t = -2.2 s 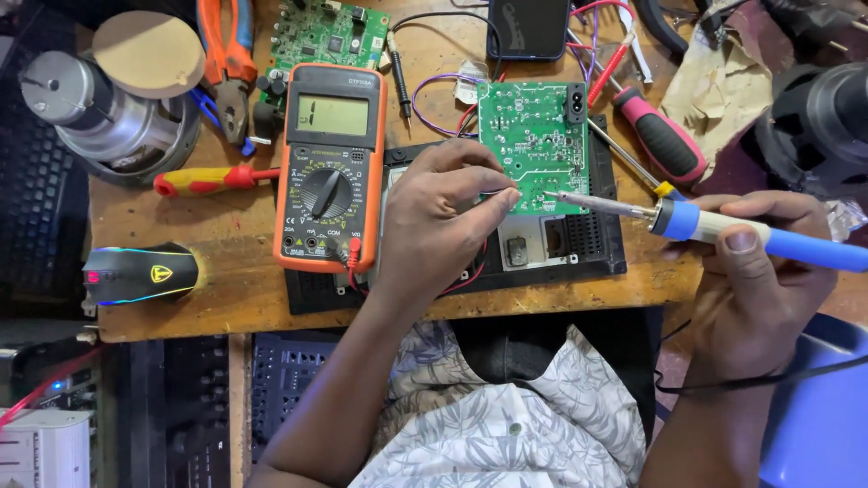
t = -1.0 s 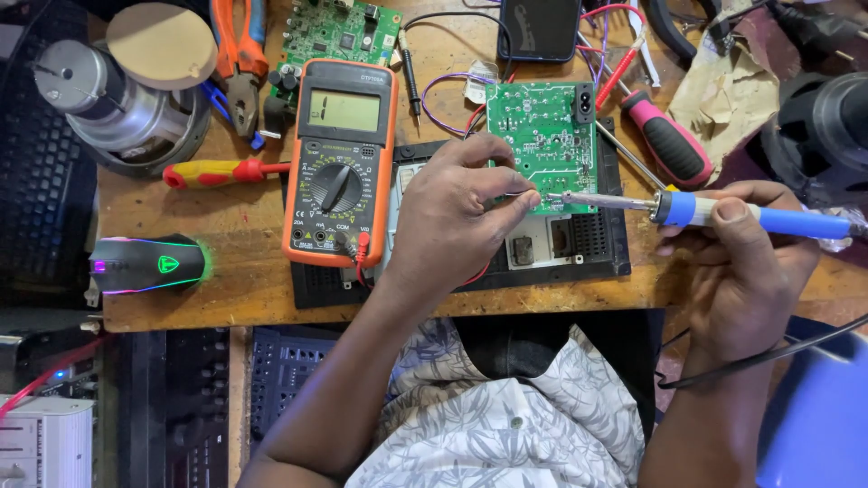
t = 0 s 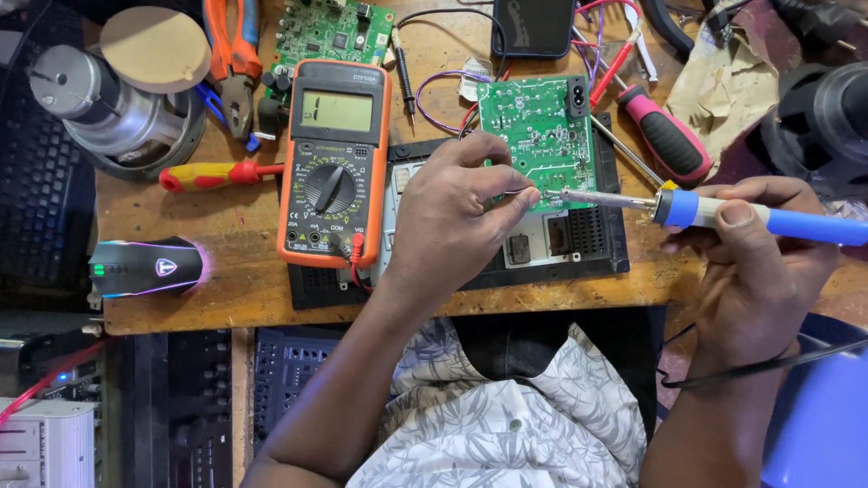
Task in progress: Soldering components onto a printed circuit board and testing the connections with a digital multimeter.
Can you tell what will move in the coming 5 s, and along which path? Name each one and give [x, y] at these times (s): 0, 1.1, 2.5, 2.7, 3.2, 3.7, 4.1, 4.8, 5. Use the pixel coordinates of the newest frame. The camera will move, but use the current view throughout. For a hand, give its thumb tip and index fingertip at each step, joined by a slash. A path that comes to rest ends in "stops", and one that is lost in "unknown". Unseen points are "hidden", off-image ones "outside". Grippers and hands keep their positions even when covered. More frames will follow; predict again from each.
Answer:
blue soldering iron: [705, 211] [711, 186] [696, 217] [696, 216] [704, 225] [696, 226] [689, 236] [691, 237] [697, 227]
left hand: [535, 192]/[529, 197] [539, 192]/[533, 198] [500, 187]/[496, 200] stops
right hand: [729, 205]/[730, 199] [728, 171]/[747, 163] [717, 209]/[740, 200] [718, 208]/[742, 201] [729, 224]/[747, 217] [716, 224]/[738, 215] [697, 238]/[734, 226] [702, 255]/[726, 231] [720, 239]/[735, 213]

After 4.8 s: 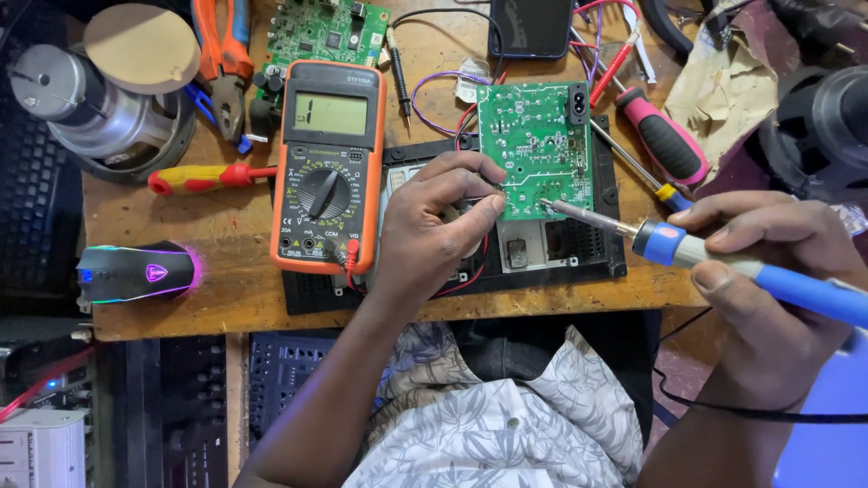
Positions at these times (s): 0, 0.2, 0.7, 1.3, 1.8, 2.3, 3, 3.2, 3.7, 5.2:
blue soldering iron: [690, 251] [697, 240] [703, 227] [702, 229] [697, 237] [705, 246] [701, 258] [700, 260] [697, 260] [673, 294]
right hand: [701, 270]/[726, 245] [720, 254]/[735, 227] [731, 234]/[730, 214] [729, 239]/[740, 219] [719, 248]/[734, 226] [737, 252]/[741, 248] [735, 265]/[735, 251] [735, 264]/[735, 251] [731, 271]/[734, 252] [680, 302]/[693, 287]

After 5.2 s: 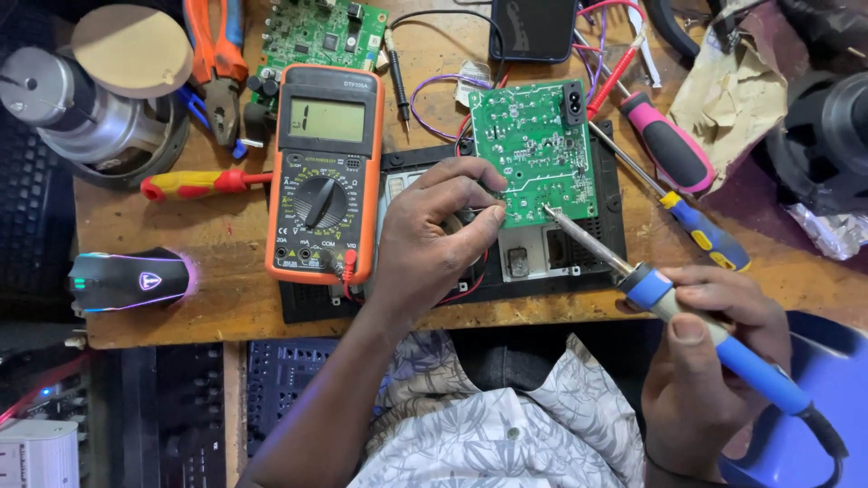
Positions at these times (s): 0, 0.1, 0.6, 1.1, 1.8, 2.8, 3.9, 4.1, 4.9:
blue soldering iron: [674, 309] [668, 313] [667, 298] [675, 288] [699, 293] [695, 266] [697, 251] [695, 251] [704, 240]
green circuit board with black power socket: [534, 153] [532, 154] [518, 149] [518, 145] [521, 149] [522, 148] [521, 150] [521, 151] [530, 157]
right hand: [681, 318]/[695, 302] [674, 323]/[676, 300] [671, 306]/[661, 294] [680, 292]/[665, 283] [710, 303]/[702, 280] [726, 284]/[701, 265] [733, 268]/[705, 266] [734, 267]/[707, 255] [743, 258]/[716, 259]

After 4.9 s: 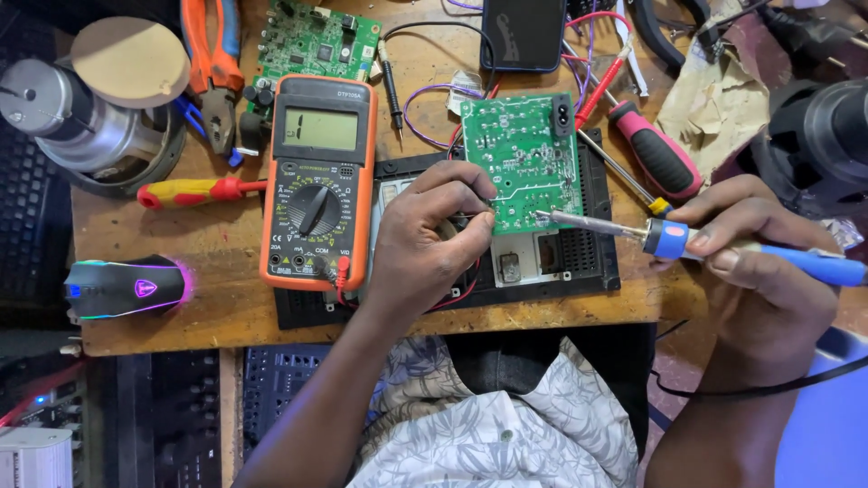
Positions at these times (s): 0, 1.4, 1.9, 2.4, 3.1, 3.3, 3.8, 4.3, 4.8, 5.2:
blue soldering iron: [693, 244] [683, 268] [682, 280] [679, 278] [681, 287] [682, 286] [684, 290] [679, 291] [680, 278] [682, 279]
left hand: [488, 215]/[473, 234] [497, 215]/[493, 226] [527, 218]/[515, 237] [527, 217]/[520, 233] [534, 221]/[526, 228] [527, 219]/[523, 226] [508, 218]/[508, 231] stops
right hand: [731, 262]/[705, 263] [715, 277]/[690, 262] [709, 288]/[686, 267] [708, 289]/[685, 272] [708, 300]/[681, 281] [712, 295]/[684, 280] [711, 307]/[686, 280] [702, 305]/[682, 284] [715, 292]/[687, 270] [713, 294]/[688, 270]

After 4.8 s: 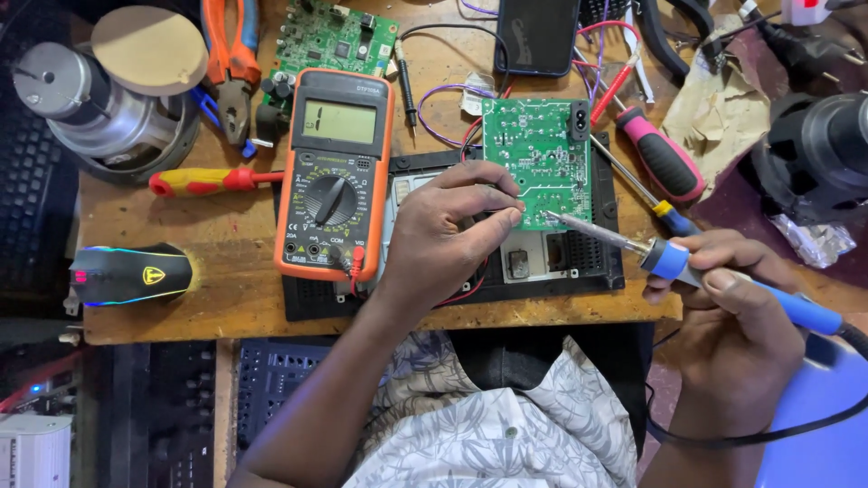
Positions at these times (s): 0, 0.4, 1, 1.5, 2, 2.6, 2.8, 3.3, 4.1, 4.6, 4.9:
blue soldering iron: [689, 271] [691, 271] [713, 270] [785, 268] outside [823, 240] stops
red multimeter probe: [612, 94] [612, 94] [612, 94] [612, 94] [612, 94] [612, 94] [612, 94] [612, 94] [616, 164] [629, 178] [622, 182]
left hand: [517, 210]/[517, 222] [519, 211]/[518, 221] [520, 210]/[520, 222] [522, 209]/[520, 221] [525, 213]/[530, 220] [482, 177]/[496, 154] [463, 176]/[486, 140] [485, 190]/[501, 158] [514, 232]/[508, 204] [509, 224]/[509, 196] [520, 225]/[509, 195]
right hand: [721, 286]/[693, 266] [719, 288]/[694, 266] [744, 296]/[722, 268] [840, 303]/[825, 284] outside [859, 295]/[865, 267] [724, 270]/[706, 262] [656, 185]/[639, 170] [629, 181]/[616, 112] [599, 182]/[620, 170] [588, 188]/[605, 171]

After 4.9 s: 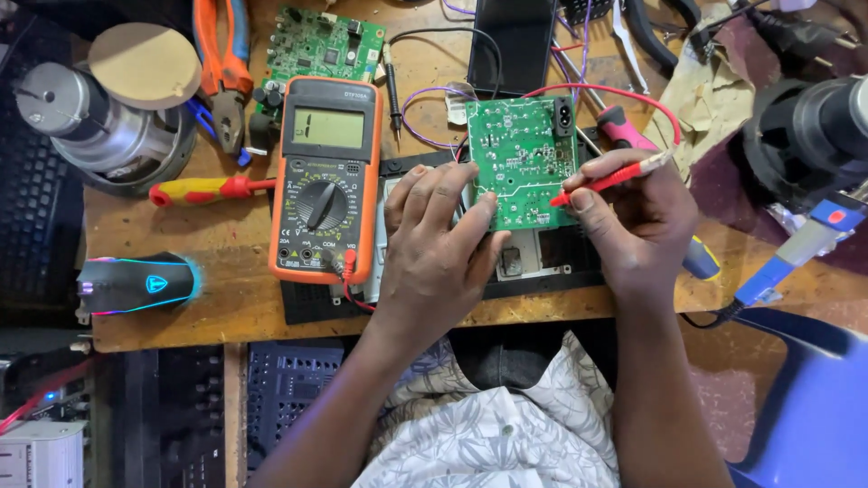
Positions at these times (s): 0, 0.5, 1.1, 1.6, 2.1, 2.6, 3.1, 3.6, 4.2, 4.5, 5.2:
red multimeter probe: [608, 182] [581, 163] [555, 146] [556, 141] [560, 158] [606, 204] [601, 198] [600, 193] [588, 192] [597, 167] [619, 165]
right hand: [573, 189]/[590, 171] [555, 174]/[563, 152] [537, 161]/[544, 169] [530, 158]/[543, 167] [530, 182]/[537, 180] [569, 201]/[566, 200] [562, 196]/[560, 199] [563, 190]/[562, 193] [551, 192]/[552, 195] [559, 170]/[561, 175] [586, 160]/[582, 163]

